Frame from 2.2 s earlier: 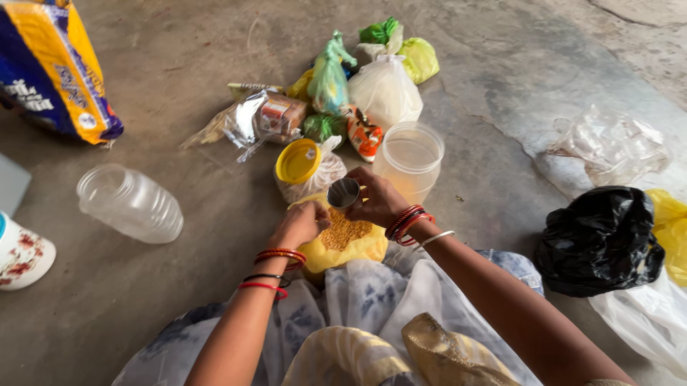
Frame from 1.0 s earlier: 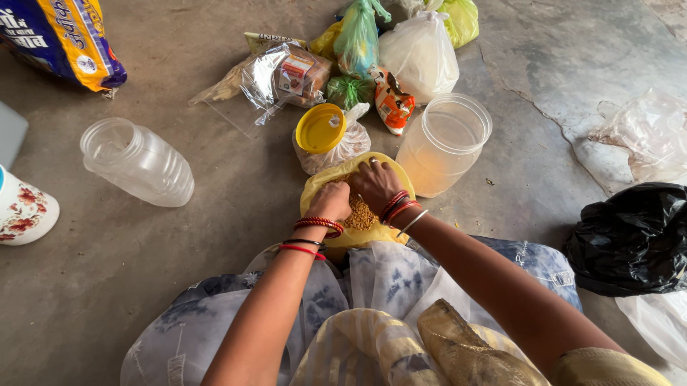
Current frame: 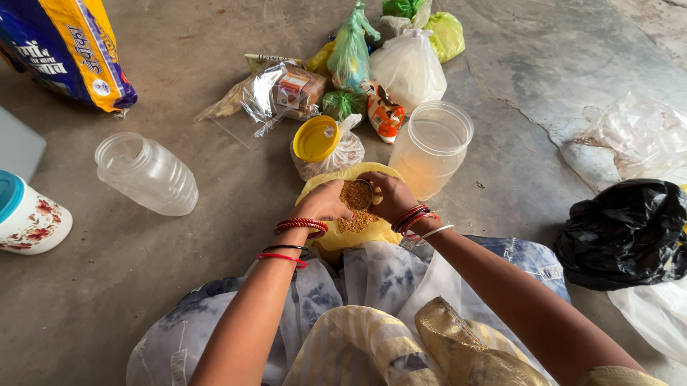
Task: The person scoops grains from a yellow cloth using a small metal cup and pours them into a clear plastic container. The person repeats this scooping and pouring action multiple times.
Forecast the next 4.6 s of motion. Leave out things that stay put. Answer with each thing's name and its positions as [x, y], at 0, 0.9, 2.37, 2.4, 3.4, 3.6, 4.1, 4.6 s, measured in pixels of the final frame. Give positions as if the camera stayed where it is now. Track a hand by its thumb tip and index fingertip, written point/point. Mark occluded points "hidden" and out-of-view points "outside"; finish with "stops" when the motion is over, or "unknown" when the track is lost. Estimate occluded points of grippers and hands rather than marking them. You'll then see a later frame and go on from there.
small metal cup: [359, 194] [418, 143] [476, 118] [476, 118] [469, 120] [453, 124] [386, 174] [350, 200]
left hand: [352, 219]/[342, 190] [415, 173]/[412, 126] [441, 144]/[423, 109] [441, 144]/[423, 109] [437, 145]/[420, 103] [416, 152]/[409, 115] [353, 192]/[357, 185] [330, 223]/[330, 217]
right hand: [366, 209]/[360, 180] [418, 167]/[420, 126] [477, 133]/[474, 100] [477, 133]/[474, 101] [465, 142]/[472, 101] [450, 148]/[461, 106] [388, 201]/[387, 159] [357, 215]/[354, 184]

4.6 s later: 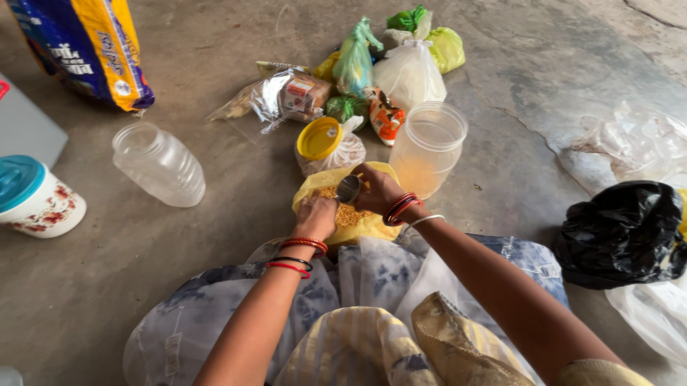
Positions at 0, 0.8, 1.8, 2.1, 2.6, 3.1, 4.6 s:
small metal cup: [350, 190] [353, 200] [358, 203] [366, 195] [393, 156] [449, 116] [449, 121]
left hand: [330, 214]/[331, 209] [347, 208]/[346, 183] [345, 213]/[345, 201] [357, 206]/[352, 188] [396, 167]/[378, 136] [455, 121]/[434, 97] [461, 92]/[435, 117]
right hand: [356, 205]/[355, 175] [359, 198]/[351, 185] [364, 220]/[356, 189] [371, 218]/[366, 184] [393, 175]/[395, 148] [446, 130]/[443, 123] [466, 98]/[454, 129]

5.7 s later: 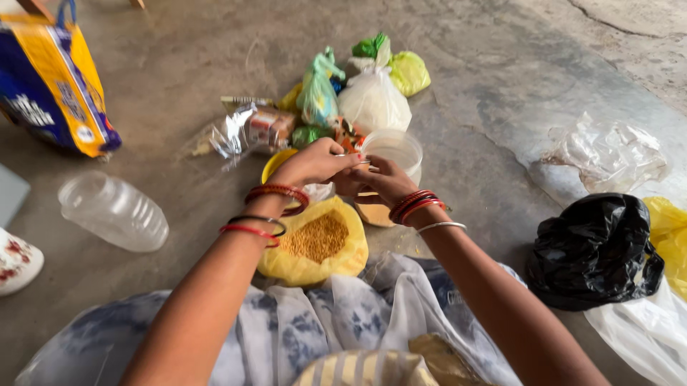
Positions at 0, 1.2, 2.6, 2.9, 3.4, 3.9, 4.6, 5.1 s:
small metal cup: [352, 175] [306, 225] [306, 222] [305, 205] [340, 157] [377, 135] [388, 152] [392, 158]
left hand: [360, 158]/[346, 175] [292, 239]/[295, 234] [288, 228]/[291, 210] [300, 217]/[293, 189] [337, 169]/[333, 146] [380, 139]/[368, 121] [397, 131]/[381, 142] [402, 131]/[377, 156]
right hand: [353, 171]/[350, 164] [313, 226]/[308, 217] [307, 241]/[309, 206] [308, 227]/[310, 187] [339, 175]/[345, 146] [377, 147]/[375, 147] [401, 138]/[394, 156] [408, 138]/[397, 163]

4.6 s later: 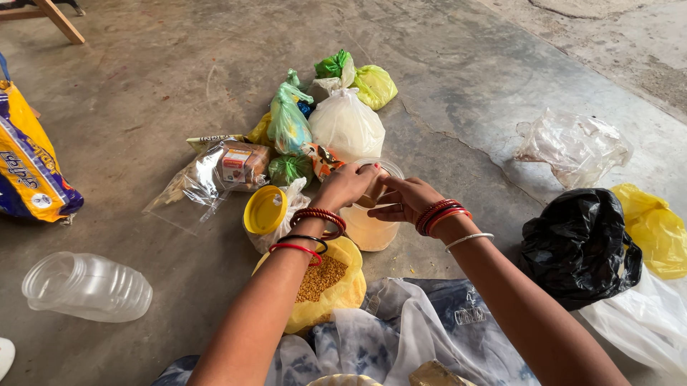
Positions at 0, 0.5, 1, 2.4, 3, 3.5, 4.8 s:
small metal cup: [371, 188] [375, 191] [366, 194] [320, 263] [314, 262] [310, 275] [329, 252]
left hand: [377, 165]/[362, 174] [381, 161]/[359, 187] [371, 171]/[356, 185] [292, 326]/[286, 278] [300, 281]/[304, 278] [303, 275]/[312, 280] [313, 237]/[333, 241]
right hand: [383, 174]/[378, 192] [390, 172]/[382, 197] [380, 177]/[374, 192] [326, 278]/[314, 248] [319, 265]/[318, 262] [315, 286]/[315, 280] [330, 275]/[324, 230]

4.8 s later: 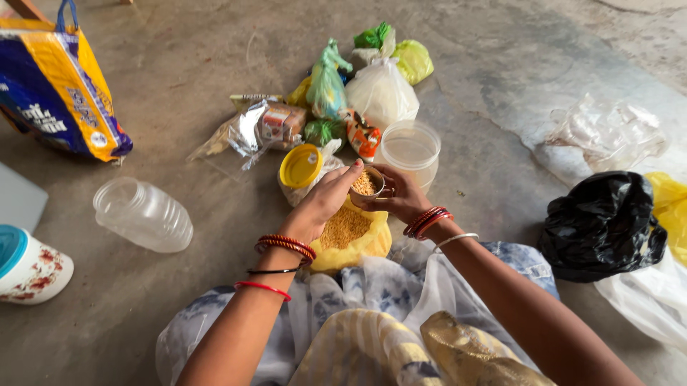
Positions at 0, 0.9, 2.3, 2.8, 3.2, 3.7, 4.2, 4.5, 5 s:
small metal cup: [367, 184] [428, 131] [411, 145] [361, 175] [337, 203] [352, 193] [337, 210] [338, 216] [344, 220]
left hand: [357, 164]/[372, 175] [425, 119]/[430, 124] [413, 123]/[416, 136] [346, 162]/[352, 162] [321, 214]/[329, 206] [324, 242]/[317, 209] [329, 224]/[329, 225] stops
right hand: [365, 205]/[363, 168] [431, 128]/[426, 137] [413, 135]/[416, 143] [363, 186]/[358, 161] [341, 222]/[333, 195] [350, 210]/[355, 179] [338, 213]/[333, 210] [341, 225]/[339, 223] [351, 238]/[337, 208]

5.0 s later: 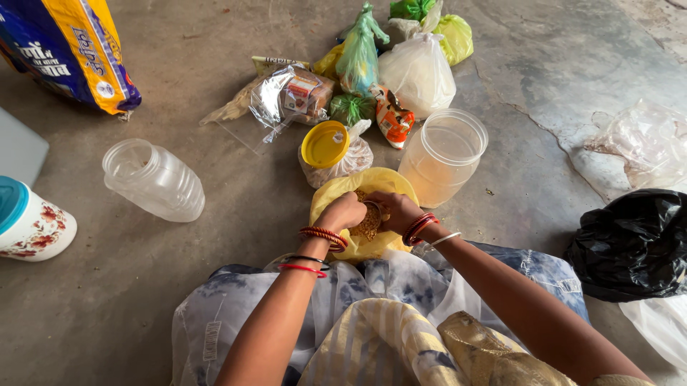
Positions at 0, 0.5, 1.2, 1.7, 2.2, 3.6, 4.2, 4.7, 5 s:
small metal cup: [370, 212] [381, 206] [433, 175] [502, 124] [513, 117] [498, 122] [490, 124] [499, 119] [488, 125]
left hand: [352, 213]/[347, 215] [362, 210]/[364, 212] [430, 191]/[417, 155] [494, 136]/[483, 105] [452, 133]/[456, 119] [452, 128]/[460, 117] [451, 127]/[460, 116] [455, 121]/[458, 112] [429, 146]/[429, 136]
right hand: [376, 231]/[364, 199] [384, 229]/[378, 192] [434, 200]/[425, 162] [504, 146]/[501, 108] [507, 135]/[516, 105] [486, 140]/[508, 107] [481, 142]/[496, 109] [487, 132]/[513, 109] [483, 138]/[498, 116]

